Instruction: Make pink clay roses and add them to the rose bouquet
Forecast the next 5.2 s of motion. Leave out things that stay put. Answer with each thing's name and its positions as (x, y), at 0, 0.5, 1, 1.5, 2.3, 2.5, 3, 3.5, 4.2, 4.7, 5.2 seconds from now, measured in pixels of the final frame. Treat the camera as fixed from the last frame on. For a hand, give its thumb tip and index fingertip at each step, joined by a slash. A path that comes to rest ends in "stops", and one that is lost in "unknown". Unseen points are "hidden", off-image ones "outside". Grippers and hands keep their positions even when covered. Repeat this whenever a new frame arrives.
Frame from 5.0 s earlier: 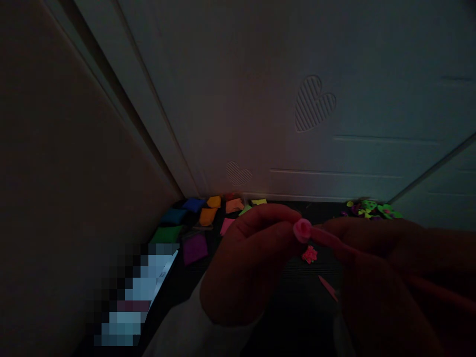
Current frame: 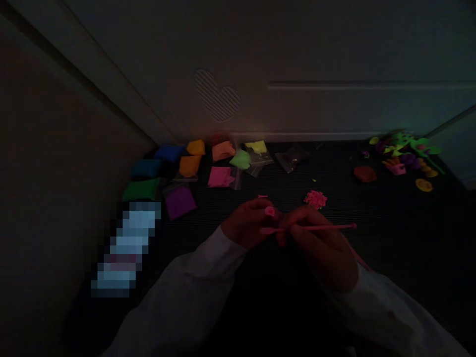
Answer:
small pink clay rose: (269, 211) (267, 201) (270, 204) (270, 204) (272, 203) (272, 205) (277, 214) (279, 221) (279, 214) stops
thin pink sculpting tool: (311, 228) (356, 193) (343, 201) hidden hidden hidden (339, 198) stops
pink clay rose bouquet: (315, 199) (315, 199) (315, 199) (314, 198) (314, 199) (308, 201) (297, 227) (294, 225) (294, 221) stops
left hand: (268, 212)/(271, 211) (266, 202)/(265, 197) (270, 205)/(269, 197) (270, 205)/(269, 197) (271, 205)/(270, 198) (272, 205)/(271, 197) (277, 214)/(276, 209) (280, 222)/(279, 215) (280, 217)/(281, 211) (282, 219)/(282, 212) (284, 218)/(282, 211)
right hand: (291, 229)/(285, 233) (351, 192)/(346, 192) (336, 194)/(336, 186) (315, 200)/(324, 190) (314, 203)/(322, 199) (309, 206)/(316, 200) (306, 232)/(303, 217) (301, 233)/(299, 217) (298, 228)/(298, 213) (296, 229)/(297, 215) (295, 225)/(294, 211)

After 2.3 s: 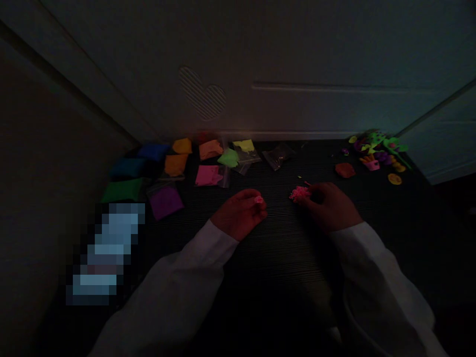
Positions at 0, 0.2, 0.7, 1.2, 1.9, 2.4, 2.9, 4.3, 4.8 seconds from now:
small pink clay rose: (259, 199) (259, 201) (263, 209) (265, 216) (266, 209) (267, 211) (269, 210) (268, 206) hidden
pink clay rose bouquet: (300, 194) (294, 196) (281, 219) (279, 217) (278, 214) (279, 214) (280, 212) (278, 209) (291, 209)
left hand: (258, 201)/(257, 194) (259, 201)/(258, 194) (263, 209)/(262, 205) (266, 216)/(265, 210) (266, 212)/(267, 207) (268, 213)/(268, 207) (270, 213)/(269, 206) (266, 211)/(263, 190) (260, 209)/(259, 191)
right hand: (300, 198)/(308, 195) (295, 201)/(302, 195) (290, 224)/(287, 210) (285, 225)/(284, 211) (283, 221)/(283, 208) (281, 222)/(282, 210) (280, 219)/(280, 206) (279, 214)/(279, 204) (296, 208)/(284, 201)

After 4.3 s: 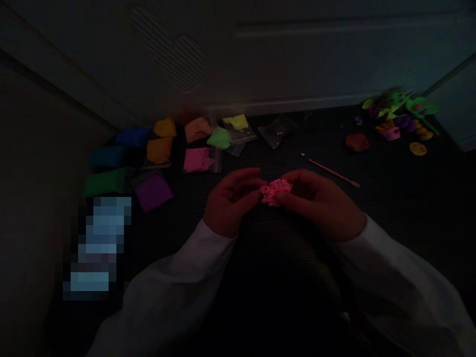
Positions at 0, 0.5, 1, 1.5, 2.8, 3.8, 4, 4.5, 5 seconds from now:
pink clay rose bouquet: (276, 192) (292, 191) (350, 215) (360, 240) (316, 244) (273, 197) stops
left hand: (263, 196)/(258, 171) (254, 194)/(252, 172) (255, 193)/(258, 178) (253, 192)/(258, 178) (255, 194)/(259, 179) (264, 198)/(262, 188) stops
right hand: (278, 198)/(277, 186) (297, 190)/(283, 182) (356, 206)/(313, 200) (383, 232)/(325, 216) (328, 247)/(287, 184) (278, 198)/(273, 177) (278, 198)/(273, 178) (277, 200)/(271, 180) (278, 203)/(271, 181)

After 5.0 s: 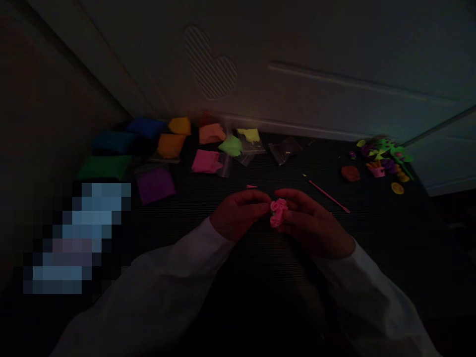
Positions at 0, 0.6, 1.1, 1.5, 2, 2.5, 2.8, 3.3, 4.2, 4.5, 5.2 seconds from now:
pink clay rose bouquet: (278, 213) (280, 216) (279, 215) (282, 214) (281, 205) (283, 199) (279, 200) (276, 199) stops
left hand: (271, 208)/(271, 202) (271, 211)/(271, 206) (273, 209)/(271, 204) (272, 210)/(271, 204) (269, 201)/(269, 195) (273, 206)/(270, 193) (272, 202)/(268, 191) (272, 206)/(267, 192) (273, 208)/(269, 192) (272, 207)/(269, 190) (271, 205)/(267, 184)
right hand: (284, 216)/(278, 195) (287, 214)/(278, 196) (284, 215)/(277, 196) (288, 212)/(277, 196) (285, 207)/(285, 188) (282, 207)/(286, 186) (280, 210)/(283, 188) (276, 212)/(278, 190) (276, 211)/(275, 195) stops

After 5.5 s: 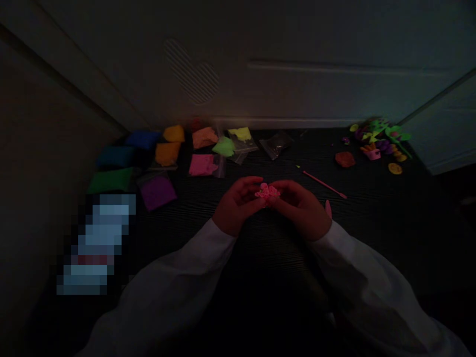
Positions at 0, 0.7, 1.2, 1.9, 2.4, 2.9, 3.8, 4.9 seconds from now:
bag of light green clay: (225, 148) (225, 148) (227, 140) (230, 140) (241, 183) (254, 189) (251, 193) (222, 174)
left hand: (267, 202)/(262, 180) (233, 173)/(235, 159) (241, 158)/(236, 162) (219, 158)/(216, 155) (256, 214)/(258, 207) (258, 219)/(261, 219) (255, 194)/(256, 193) (228, 173)/(226, 172)
right hand: (270, 201)/(268, 188) (281, 191)/(286, 175) (312, 171)/(311, 162) (303, 178)/(298, 170) (265, 219)/(250, 203) (274, 203)/(270, 203) (267, 195)/(257, 183) (294, 177)/(287, 176)

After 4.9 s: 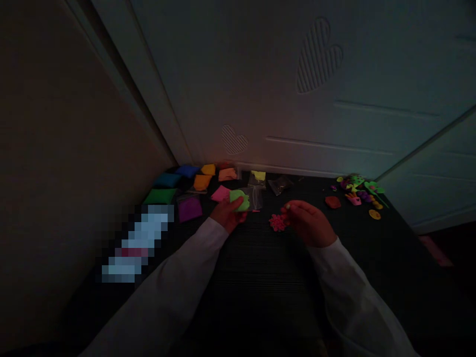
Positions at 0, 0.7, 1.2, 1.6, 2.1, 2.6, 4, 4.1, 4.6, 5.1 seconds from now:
bag of light green clay: (242, 200) (253, 209) (253, 232) (242, 210) (248, 211) (257, 224) (258, 228) (258, 226) (258, 225) (239, 189)
tiny piece of green clay: (283, 208) hidden hidden hidden (256, 242) (256, 242) (256, 242) (256, 242) (256, 242) hidden
left hand: (247, 200)/(244, 199) (256, 211)/(253, 207) (263, 225)/(260, 215) (241, 197)/(238, 197) (244, 199)/(241, 198) (257, 215)/(257, 210) (259, 220)/(259, 221) (258, 219)/(259, 219) (254, 213)/(249, 212) (227, 192)/(223, 191)
right hand: (291, 207)/(286, 206) (287, 209)/(282, 211) (270, 224)/(266, 222) (263, 234)/(264, 235) (262, 240)/(260, 238) (270, 226)/(267, 222) (268, 224)/(267, 224) (269, 223)/(269, 224) (269, 220)/(275, 223) (257, 244)/(254, 242)

